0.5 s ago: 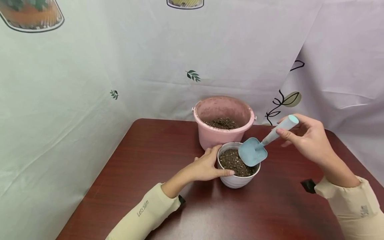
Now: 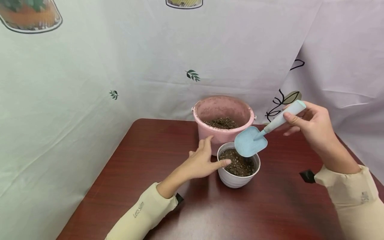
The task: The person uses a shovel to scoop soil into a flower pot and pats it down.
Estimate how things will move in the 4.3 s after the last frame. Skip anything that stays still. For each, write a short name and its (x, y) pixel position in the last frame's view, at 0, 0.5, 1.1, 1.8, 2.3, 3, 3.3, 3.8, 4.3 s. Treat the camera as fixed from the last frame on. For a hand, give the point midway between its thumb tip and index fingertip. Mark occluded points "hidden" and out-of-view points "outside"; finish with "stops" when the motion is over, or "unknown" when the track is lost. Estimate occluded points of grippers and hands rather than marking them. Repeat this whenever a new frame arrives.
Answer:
light blue hand shovel: (267, 130) (257, 107) (236, 103) (222, 109) (221, 112) (221, 114) stops
left hand: (219, 148) (204, 125) (198, 116) stops
right hand: (283, 113) (278, 91) (246, 91) (226, 99) (223, 105) (221, 110) (222, 112) (222, 112) (224, 109)

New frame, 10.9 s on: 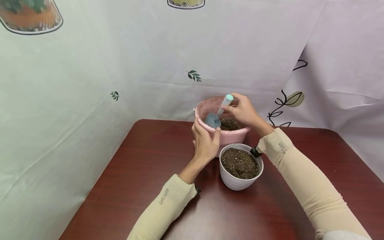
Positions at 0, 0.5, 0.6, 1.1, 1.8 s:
light blue hand shovel: (219, 113) (220, 118) (221, 117) (223, 117) (232, 114)
right hand: (220, 105) (221, 112) (221, 111) (225, 107) (242, 101)

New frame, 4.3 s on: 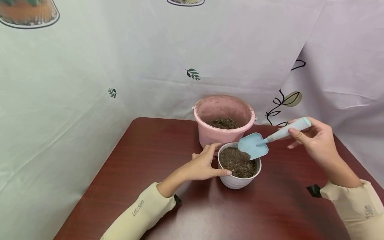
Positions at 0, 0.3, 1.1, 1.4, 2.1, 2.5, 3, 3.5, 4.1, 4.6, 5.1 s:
light blue hand shovel: (270, 139) (273, 136) (254, 160) (255, 161) (259, 159) (257, 160) (251, 162) (256, 162) (250, 162) (250, 162) (255, 162)
left hand: (225, 158) (224, 157) (220, 159) (223, 161) (221, 160) (220, 158) (221, 176) (229, 180) (212, 161) (216, 168) (225, 172)
right hand: (288, 128) (294, 128) (268, 158) (270, 160) (274, 161) (272, 162) (265, 165) (270, 163) (265, 165) (264, 166) (270, 165)

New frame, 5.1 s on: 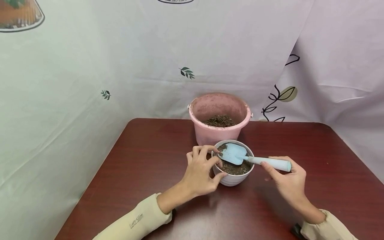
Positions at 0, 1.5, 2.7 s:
light blue hand shovel: (252, 159) (259, 161) (271, 115)
left hand: (222, 171) (221, 159) (221, 159)
right hand: (267, 162) (275, 164) (289, 104)

